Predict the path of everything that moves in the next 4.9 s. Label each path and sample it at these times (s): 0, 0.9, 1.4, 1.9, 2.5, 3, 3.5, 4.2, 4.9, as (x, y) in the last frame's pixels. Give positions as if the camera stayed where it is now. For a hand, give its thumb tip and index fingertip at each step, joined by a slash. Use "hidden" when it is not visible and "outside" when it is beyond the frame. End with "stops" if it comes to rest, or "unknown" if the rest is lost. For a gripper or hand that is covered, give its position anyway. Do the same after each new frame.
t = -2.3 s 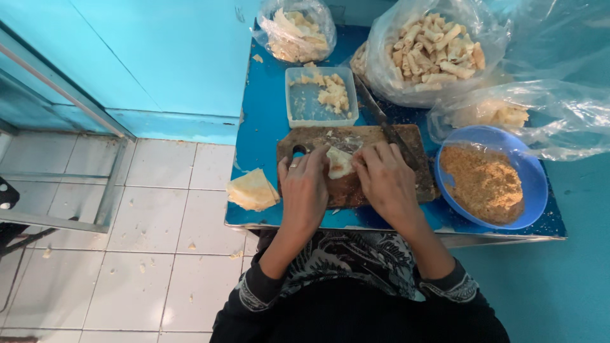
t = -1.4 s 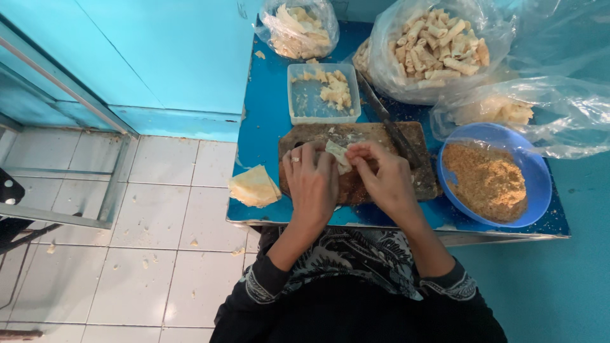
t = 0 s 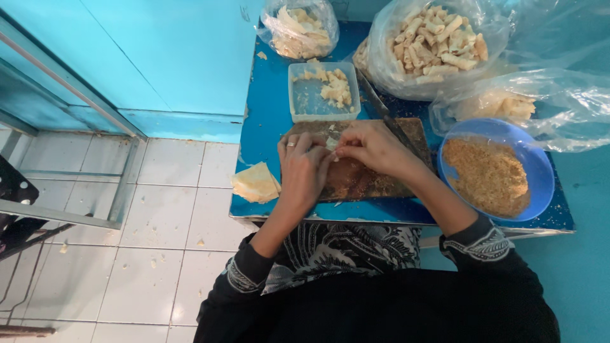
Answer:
small filled pastry roll: (333, 143) (331, 143) (336, 163) (335, 164) (333, 156) (333, 157) (339, 176) (339, 169) hidden
left hand: (333, 157)/(329, 154) (327, 159)/(327, 154) (326, 172)/(327, 168) (327, 171)/(327, 163) (307, 157)/(308, 147) (324, 182)/(316, 170) (332, 181)/(337, 166) (327, 178)/(328, 168) (232, 174)/(229, 164)
right hand: (339, 152)/(342, 149) (340, 157)/(341, 150) (345, 178)/(344, 168) (342, 174)/(343, 161) (333, 150)/(339, 145) (335, 164)/(337, 156) (346, 176)/(339, 173) (346, 184)/(339, 154) (388, 74)/(397, 61)

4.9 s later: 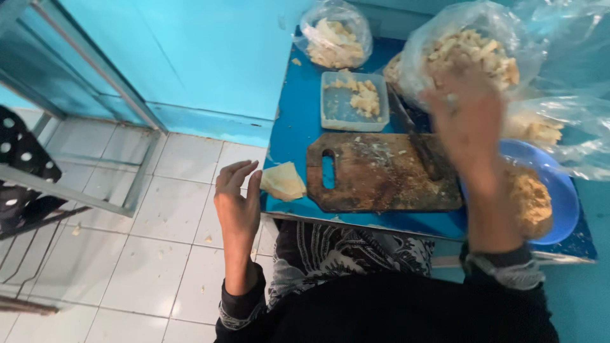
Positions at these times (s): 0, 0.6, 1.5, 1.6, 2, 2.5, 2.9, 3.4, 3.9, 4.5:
loosely folded pastry roll: (495, 64) (495, 64) (495, 64) (495, 64) (495, 64) (495, 64) (495, 64) (495, 64) (495, 64) (480, 72)
triangular pastry wrapper: hidden (290, 168) (353, 193) (353, 194) (344, 186) (348, 190) (353, 199) (372, 144) (312, 173) (312, 173)
thin pale pastry wrapper: hidden (284, 163) (357, 177) (357, 178) (386, 159) (354, 173) (360, 187) (290, 171) (287, 165) (290, 161)
left hand: (257, 172)/(255, 162) (268, 185)/(257, 165) (340, 188)/(344, 191) (338, 186)/(343, 194) (320, 182)/(333, 184) (344, 191)/(338, 156) (341, 196)/(345, 187) (282, 176)/(280, 168) (284, 179)/(280, 164) (280, 177)/(271, 160)
right hand: (420, 90)/(430, 79) (294, 167)/(296, 163) (368, 190)/(368, 183) (371, 187)/(370, 182) (411, 160)/(413, 159) (369, 180)/(364, 177) (372, 180)/(365, 177) (377, 158)/(378, 153) (336, 177)/(326, 151) (484, 81)/(482, 71)

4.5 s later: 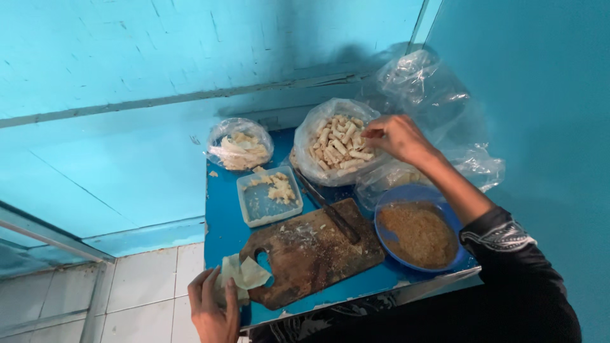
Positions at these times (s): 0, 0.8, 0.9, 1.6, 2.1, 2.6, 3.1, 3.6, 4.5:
loosely folded pastry roll: (363, 137) (362, 136) (362, 136) (301, 272) (300, 270) (300, 277) (299, 277) (303, 272) (307, 279)
left hand: (231, 281)/(218, 268) (243, 281)/(219, 266) (237, 282)/(217, 269) (299, 287)/(294, 277) (297, 289)/(292, 279) (293, 289)/(289, 280) (295, 290)/(292, 281) (298, 295)/(296, 284) (296, 288)/(294, 277)
right hand: (368, 143)/(364, 136) (364, 141)/(364, 138) (365, 144)/(368, 139) (314, 283)/(298, 257) (321, 273)/(312, 255) (316, 275)/(309, 259) (303, 270)/(295, 250) (319, 286)/(314, 272) (313, 303)/(317, 284)

